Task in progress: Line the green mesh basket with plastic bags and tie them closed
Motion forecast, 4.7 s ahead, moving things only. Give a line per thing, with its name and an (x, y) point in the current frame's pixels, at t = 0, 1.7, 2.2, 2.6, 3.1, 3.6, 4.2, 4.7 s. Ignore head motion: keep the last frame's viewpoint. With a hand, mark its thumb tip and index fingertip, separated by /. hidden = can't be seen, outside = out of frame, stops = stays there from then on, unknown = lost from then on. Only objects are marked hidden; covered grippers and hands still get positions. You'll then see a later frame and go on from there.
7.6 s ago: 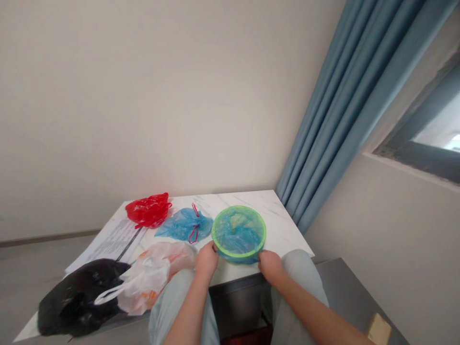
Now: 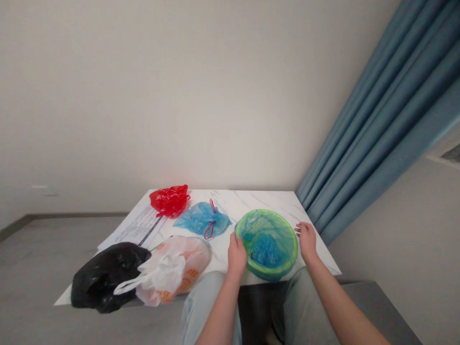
green mesh basket: (266, 244) (278, 236) (282, 238) (287, 238) (286, 236) (284, 240) (282, 243) (288, 242)
left hand: (238, 236)/(239, 230) (244, 254)/(249, 253) (254, 257)/(253, 255) (255, 258)/(253, 257) (243, 250)/(240, 250) (233, 250)/(228, 247) (244, 251)/(242, 248) (250, 252)/(245, 250)
right hand: (299, 225)/(297, 222) (294, 229)/(284, 232) (301, 234)/(294, 236) (301, 233)/(299, 234) (304, 231)/(299, 230) (298, 247)/(295, 259) (293, 242)/(290, 247) (295, 241)/(296, 244)

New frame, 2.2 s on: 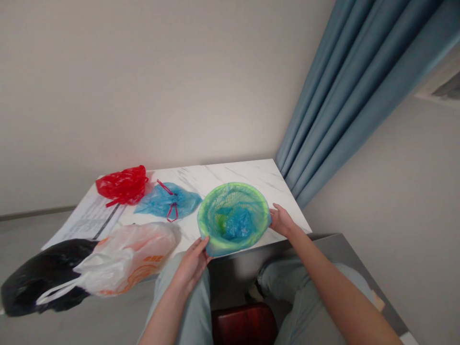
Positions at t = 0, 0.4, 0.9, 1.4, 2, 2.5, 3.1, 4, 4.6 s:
green mesh basket: (234, 218) (239, 218) (237, 217) (232, 222) (233, 225) (242, 222) (243, 221) (249, 215) (249, 215)
left hand: (212, 239)/(213, 236) (214, 240)/(213, 239) (198, 235)/(196, 234) (186, 237)/(180, 234) (200, 235)/(201, 230) (206, 235)/(204, 232) (201, 237)/(201, 229) (190, 233)/(187, 227) (202, 235)/(203, 229)
right hand: (271, 206)/(263, 209) (269, 205)/(267, 206) (272, 203)/(267, 203) (262, 221)/(261, 233) (261, 215)/(258, 220) (263, 214)/(264, 217) (267, 208)/(268, 211) (272, 206)/(274, 212) (267, 208)/(261, 210)

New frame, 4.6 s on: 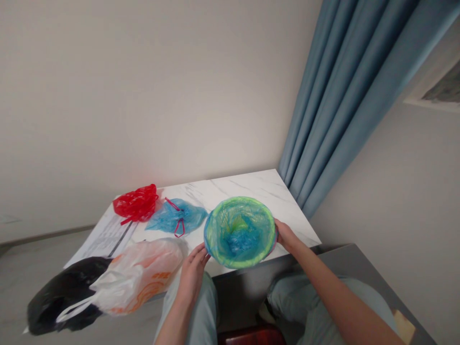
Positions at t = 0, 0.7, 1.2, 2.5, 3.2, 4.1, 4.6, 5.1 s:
blue drawstring plastic bag: (240, 235) (242, 235) (237, 236) (231, 233) (232, 233) (233, 236) (236, 234) (236, 233)
left hand: (206, 249)/(208, 244) (218, 252)/(219, 254) (215, 252)/(211, 243) (205, 247)/(204, 251) (200, 250)/(200, 253) (201, 246)/(197, 237) (209, 249)/(209, 248) (206, 251)/(206, 249)
right hand: (270, 219)/(264, 222) (274, 214)/(277, 225) (266, 222)/(273, 232) (261, 230)/(263, 232) (267, 222)/(271, 225) (275, 217)/(284, 224) (268, 221)/(267, 223) (268, 223)/(269, 225)

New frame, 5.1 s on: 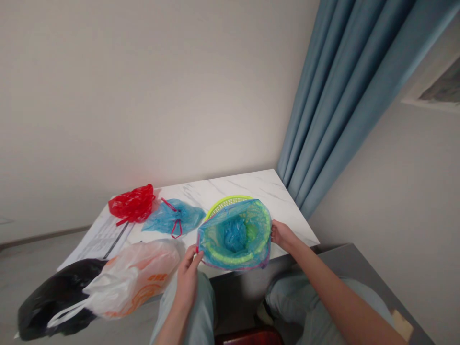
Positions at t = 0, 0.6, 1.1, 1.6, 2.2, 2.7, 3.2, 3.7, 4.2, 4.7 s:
left hand: (204, 252)/(203, 250) (205, 252)/(202, 243) (196, 251)/(197, 247) (190, 256)/(185, 254) (197, 260)/(194, 244) (189, 260)/(183, 260) (182, 258)/(176, 253) (185, 252)/(184, 248) (185, 247)/(183, 258) (189, 250)/(188, 252)
right hand: (267, 224)/(267, 225) (274, 219)/(276, 225) (279, 213)/(276, 214) (278, 209)/(275, 212) (277, 216)/(273, 215) (286, 208)/(289, 212) (279, 210)/(280, 213) (284, 209)/(287, 208) (286, 206)/(285, 206) (281, 212)/(283, 205)

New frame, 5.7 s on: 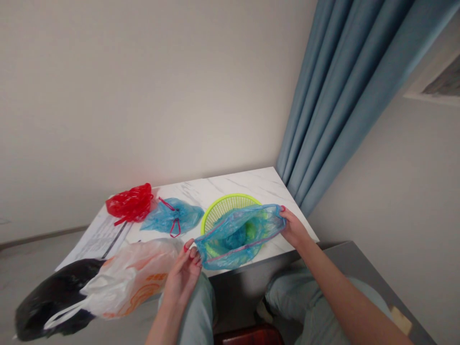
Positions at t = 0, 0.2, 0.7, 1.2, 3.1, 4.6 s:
blue drawstring plastic bag: (237, 236) (238, 236) (238, 235) (240, 233) (232, 221) (227, 235)
left hand: (191, 252)/(192, 242) (191, 251)/(192, 242) (190, 251)/(190, 244) (191, 252)/(191, 249) (198, 200)/(191, 187) (216, 208)/(220, 207)
right hand: (277, 214)/(279, 211) (278, 216)/(284, 214) (279, 210)/(277, 202) (288, 207)/(292, 202) (267, 184)/(264, 187) (217, 207)/(216, 212)

